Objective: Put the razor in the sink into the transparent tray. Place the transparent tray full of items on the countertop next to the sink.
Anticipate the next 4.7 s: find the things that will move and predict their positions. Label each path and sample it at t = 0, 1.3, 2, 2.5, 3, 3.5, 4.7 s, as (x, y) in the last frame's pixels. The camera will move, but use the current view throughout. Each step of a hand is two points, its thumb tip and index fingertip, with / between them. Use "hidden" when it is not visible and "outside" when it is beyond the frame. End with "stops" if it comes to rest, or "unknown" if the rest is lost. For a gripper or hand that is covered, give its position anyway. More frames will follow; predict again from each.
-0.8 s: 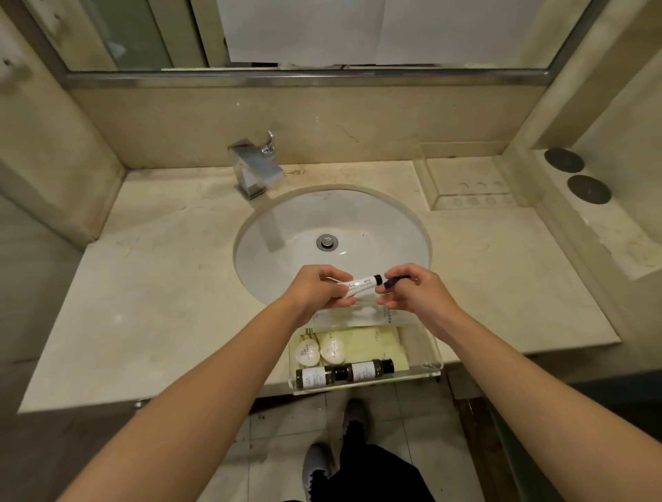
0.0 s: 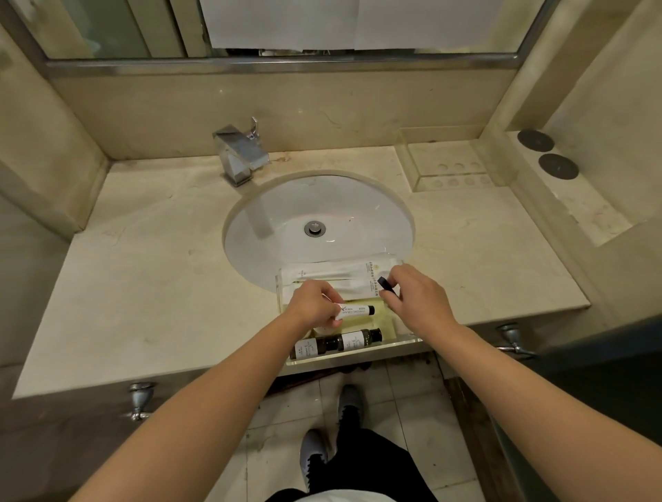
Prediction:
small white tube with black cap: (354, 311) (366, 317) (366, 317) (366, 317) (368, 314) (401, 273) (492, 227)
dark blue razor: (387, 286) (377, 323) (382, 322) (384, 323) (386, 319) (418, 281) (503, 236)
transparent tray of toiletries: (346, 308) (346, 308) (346, 308) (346, 308) (351, 299) (400, 248) (506, 190)
left hand: (334, 313)/(340, 307) (338, 311)/(345, 307) (333, 301)/(340, 300) (269, 290)/(263, 290) (280, 297)/(288, 301) (326, 251)/(325, 251) (430, 207)/(434, 201)
right hand: (381, 289)/(391, 287) (394, 323)/(392, 318) (392, 319)/(397, 308) (419, 296)/(420, 300) (420, 304)/(420, 318) (452, 271)/(456, 281) (536, 232)/(527, 243)

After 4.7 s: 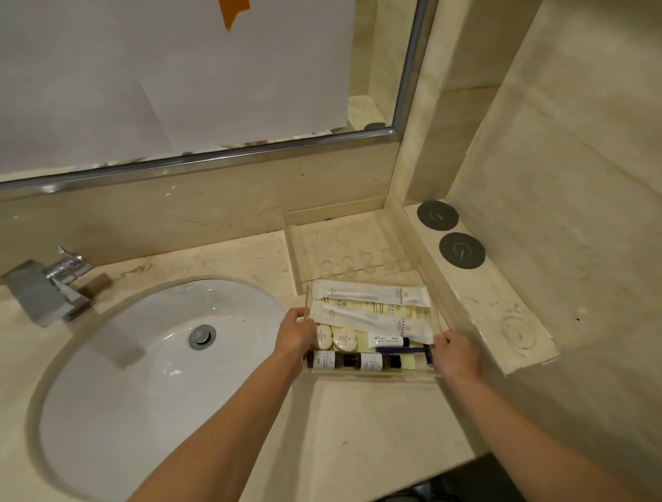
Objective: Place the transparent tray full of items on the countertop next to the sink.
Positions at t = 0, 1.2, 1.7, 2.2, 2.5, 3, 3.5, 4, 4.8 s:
small white tube with black cap: (388, 341) (382, 321) (376, 311) (376, 313) (369, 309) (366, 289) (365, 288) (362, 268) (363, 244)
dark blue razor: (404, 350) (399, 328) (393, 316) (392, 318) (386, 314) (381, 295) (381, 294) (377, 274) (377, 248)
transparent tray of toiletries: (370, 329) (366, 314) (360, 303) (360, 305) (353, 301) (351, 283) (352, 282) (348, 264) (347, 242)
left hand: (309, 326)/(315, 314) (306, 304)/(303, 305) (305, 296)/(297, 295) (304, 305)/(297, 307) (298, 299)/(291, 302) (295, 292)/(303, 298) (295, 289)/(298, 294) (291, 273)/(285, 280) (306, 237)/(310, 248)
right hand: (445, 338)/(435, 353) (436, 312)/(428, 326) (429, 301)/(422, 314) (428, 304)/(421, 316) (422, 299)/(417, 314) (413, 291)/(404, 297) (419, 291)/(410, 300) (408, 280)/(405, 285) (393, 253)/(393, 256)

